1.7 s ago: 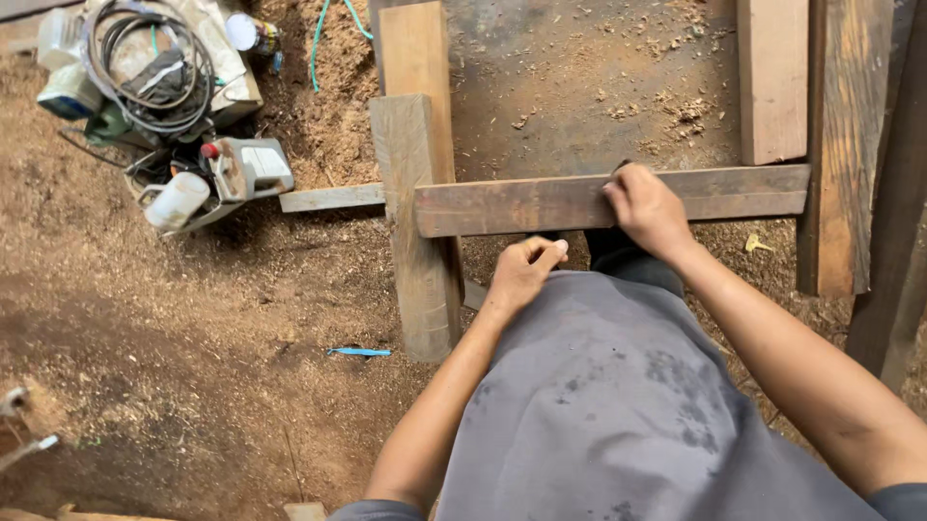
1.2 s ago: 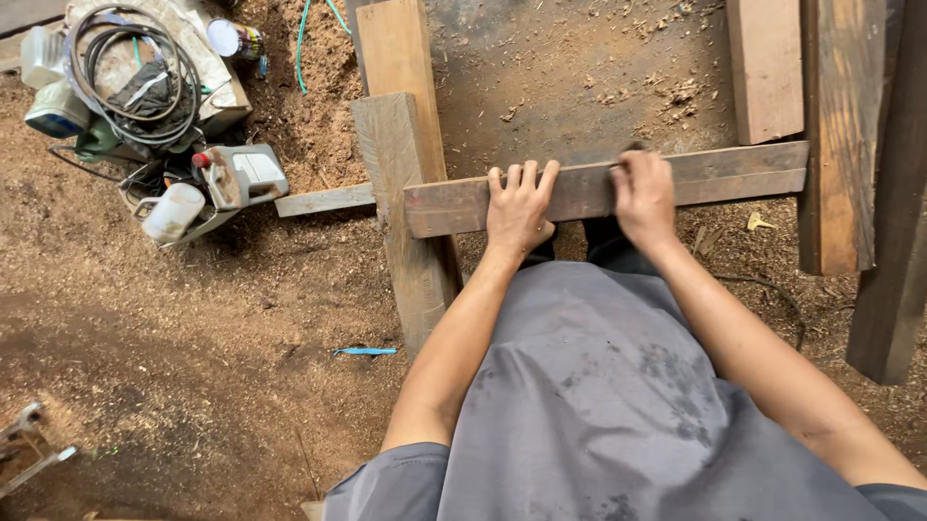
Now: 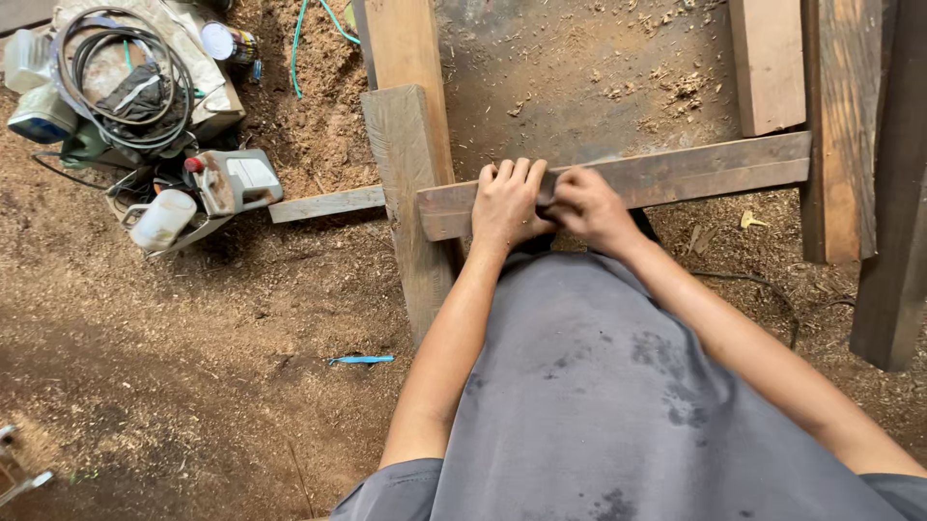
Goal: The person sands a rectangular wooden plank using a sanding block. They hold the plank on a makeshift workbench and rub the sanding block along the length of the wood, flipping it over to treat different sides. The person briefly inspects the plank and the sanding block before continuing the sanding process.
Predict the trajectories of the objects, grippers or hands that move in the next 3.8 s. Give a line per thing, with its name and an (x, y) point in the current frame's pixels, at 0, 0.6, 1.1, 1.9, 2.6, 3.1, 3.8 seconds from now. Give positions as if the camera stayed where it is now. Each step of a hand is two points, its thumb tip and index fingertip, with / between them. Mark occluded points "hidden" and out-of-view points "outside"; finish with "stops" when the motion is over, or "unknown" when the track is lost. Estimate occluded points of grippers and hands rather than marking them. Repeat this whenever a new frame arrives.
dark rectangular wooden plank: (614, 185) (614, 183) (606, 175) (618, 156) (627, 155) (623, 153) (632, 154)
folded brown sandpaper: (552, 188) (631, 153) (662, 164) (671, 150) (716, 105) (660, 125) (668, 120)
left hand: (550, 224)/(539, 160) (549, 236)/(557, 153) (614, 205)/(636, 130) (627, 177)/(647, 117) (637, 186)/(630, 113) (630, 184)/(622, 115) (627, 185)/(617, 113)
right hand: (566, 206)/(570, 194) (618, 179)/(625, 172) (670, 185)/(676, 174) (682, 170)/(684, 153) (718, 126)/(722, 120) (672, 140)/(677, 130) (676, 133)/(669, 99)

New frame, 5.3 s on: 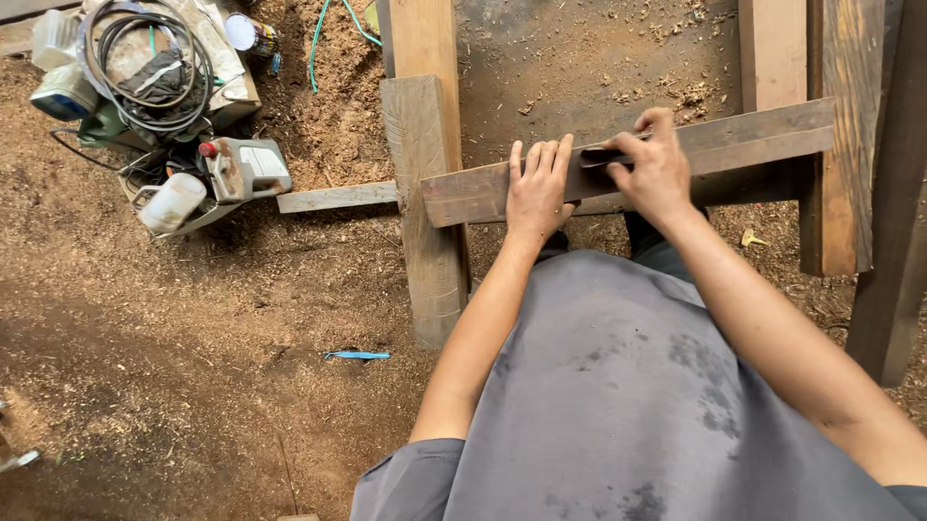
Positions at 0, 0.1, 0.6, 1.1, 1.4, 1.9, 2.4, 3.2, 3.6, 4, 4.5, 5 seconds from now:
folded brown sandpaper: (600, 156) (592, 161) (604, 152) (609, 145) (598, 148) (614, 150) (631, 139) (611, 152) (605, 153) (634, 148) (583, 173) (577, 203)
left hand: (568, 207)/(565, 136) (568, 201)/(569, 134) (567, 206)/(568, 139) (569, 202)/(570, 138) (567, 203)/(572, 138) (568, 209)/(568, 141) (567, 206)/(570, 141) (569, 200)/(568, 143) (569, 197)/(568, 143) (570, 208)/(569, 143) (536, 204)/(556, 135) (545, 205)/(557, 142)
right hand: (614, 168)/(613, 150) (607, 171)/(601, 150) (615, 169)/(607, 133) (617, 169)/(614, 123) (614, 163)/(605, 130) (631, 160)/(624, 132) (641, 156)/(634, 139) (615, 173)/(611, 166) (618, 173)/(614, 165) (643, 172)/(631, 165) (613, 179)/(598, 174) (597, 210)/(584, 203)

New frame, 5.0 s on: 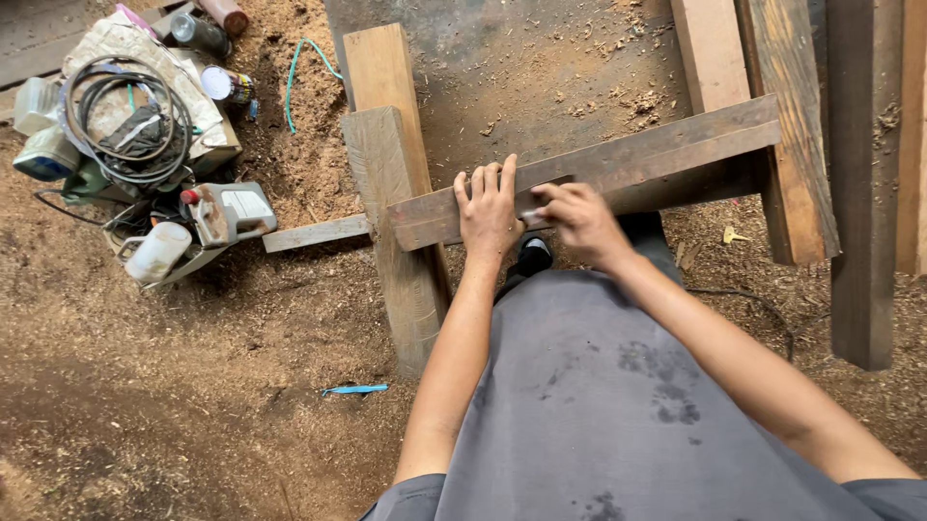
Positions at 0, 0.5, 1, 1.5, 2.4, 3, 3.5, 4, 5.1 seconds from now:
dark rectangular wooden plank: (585, 174) (584, 175) (574, 166) (572, 161) (577, 160) (584, 145) (585, 130) (592, 138) (595, 142)
folded brown sandpaper: (536, 211) (601, 180) (663, 130) (676, 105) (689, 129) (637, 134) (623, 109) (627, 128) (577, 152)
left hand: (509, 216)/(510, 155) (511, 223)/(508, 159) (558, 218)/(540, 138) (551, 199)/(562, 127) (548, 198)/(565, 129) (563, 186)/(561, 115) (564, 154)/(570, 119) (568, 163)/(574, 129) (546, 166)/(544, 140)
right hand: (557, 216)/(543, 210) (622, 200)/(596, 187) (670, 140)/(669, 125) (672, 128)/(666, 121) (684, 155)/(682, 148) (649, 158)/(648, 145) (633, 131)/(635, 119) (641, 148)/(642, 133) (590, 175)/(573, 120)

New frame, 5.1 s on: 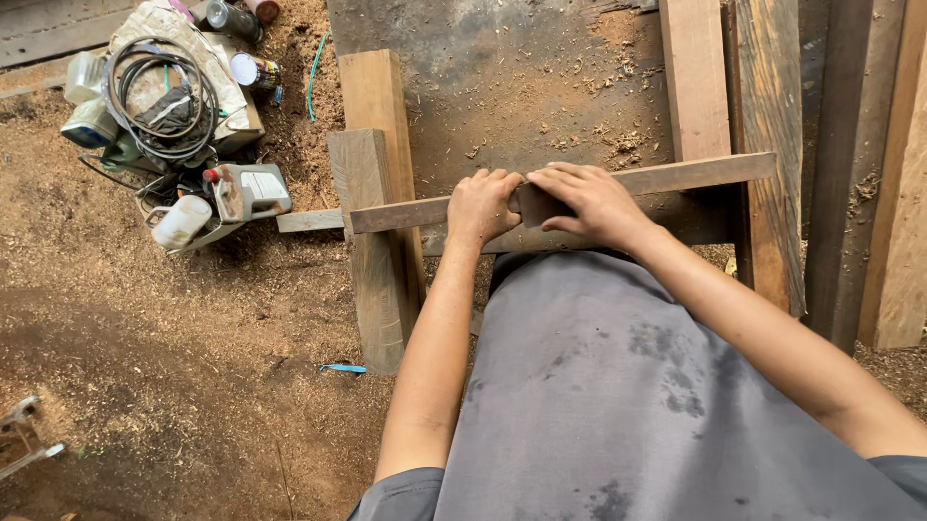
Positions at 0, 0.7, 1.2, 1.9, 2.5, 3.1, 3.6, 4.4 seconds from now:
dark rectangular wooden plank: (565, 192) (549, 193) (554, 197) (556, 182) (555, 203) (553, 210) stops
folded brown sandpaper: (537, 204) (569, 192) (557, 198) (562, 175) (572, 196) (572, 199) (579, 200) (538, 197)
left hand: (515, 208)/(516, 184) (514, 216)/(505, 188) (507, 221)/(504, 190) (518, 203)/(517, 162) (532, 234)/(544, 176) (533, 238)/(547, 181) (527, 257)/(528, 174) (510, 241)/(511, 178)
right hand: (548, 228)/(536, 173) (567, 216)/(561, 161) (554, 225)/(556, 169) (562, 196)/(568, 148) (572, 222)/(579, 172) (582, 209)/(579, 186) (587, 219)/(582, 187) (538, 223)/(535, 217)

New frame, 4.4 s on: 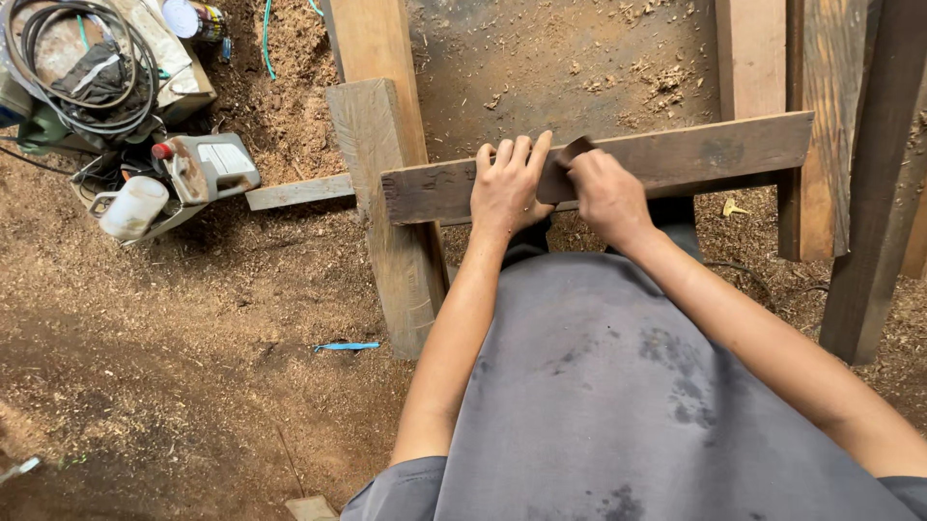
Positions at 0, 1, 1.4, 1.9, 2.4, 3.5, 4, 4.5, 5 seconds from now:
folded brown sandpaper: (574, 153) (588, 165) (579, 162) (560, 169) (548, 176) (606, 146) (611, 145) (575, 150) (558, 164)
left hand: (540, 204)/(543, 133) (539, 207)/(541, 136) (537, 207)/(541, 137) (532, 192)/(544, 129) (541, 196)/(546, 132) (559, 142)/(551, 137) (537, 133)/(527, 145) stops
right hand: (575, 183)/(572, 176) (590, 162)/(598, 170) (574, 178)/(585, 176) (554, 166)/(563, 164) (559, 170)/(558, 165) (618, 162)/(621, 152) (626, 156)/(627, 149) (580, 167)/(591, 158) (560, 172)/(568, 168)

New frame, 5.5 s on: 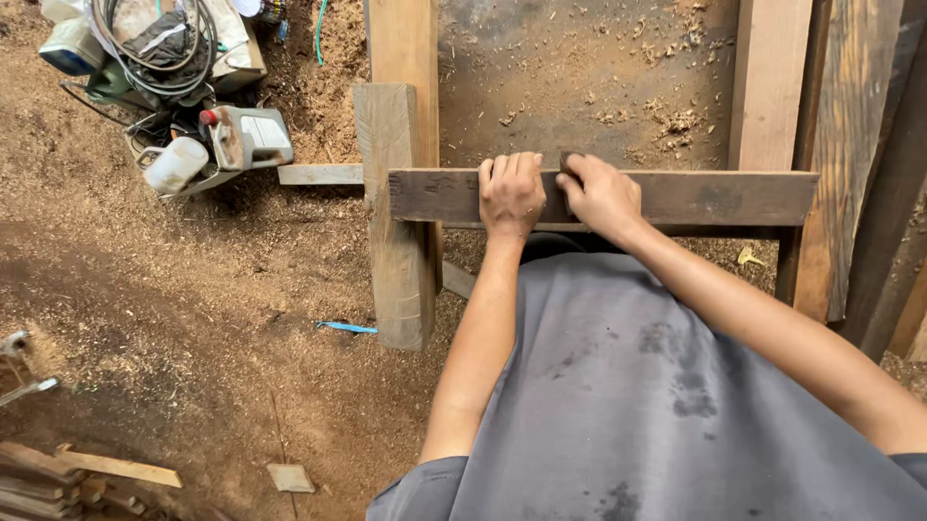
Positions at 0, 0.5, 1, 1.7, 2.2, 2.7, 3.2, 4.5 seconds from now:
dark rectangular wooden plank: (601, 197) (603, 194) (594, 189) (620, 191) (617, 191) (612, 190) (609, 194) (613, 158)
folded brown sandpaper: (569, 165) (628, 155) (573, 182) (677, 171) (670, 198) (676, 188) (618, 192) (641, 170)
left hand: (538, 157)/(531, 163) (556, 157)/(540, 165) (558, 163)/(542, 159) (571, 217)/(619, 153) (572, 218)/(611, 156) (567, 217)/(607, 158) (569, 212)/(607, 157) (589, 180)/(607, 137)
right hand: (560, 179)/(572, 178) (622, 181)/(638, 177) (590, 207)/(589, 192) (690, 200)/(685, 180) (683, 217)/(675, 199) (692, 205)/(682, 190) (633, 212)/(626, 194) (645, 201)/(632, 156)

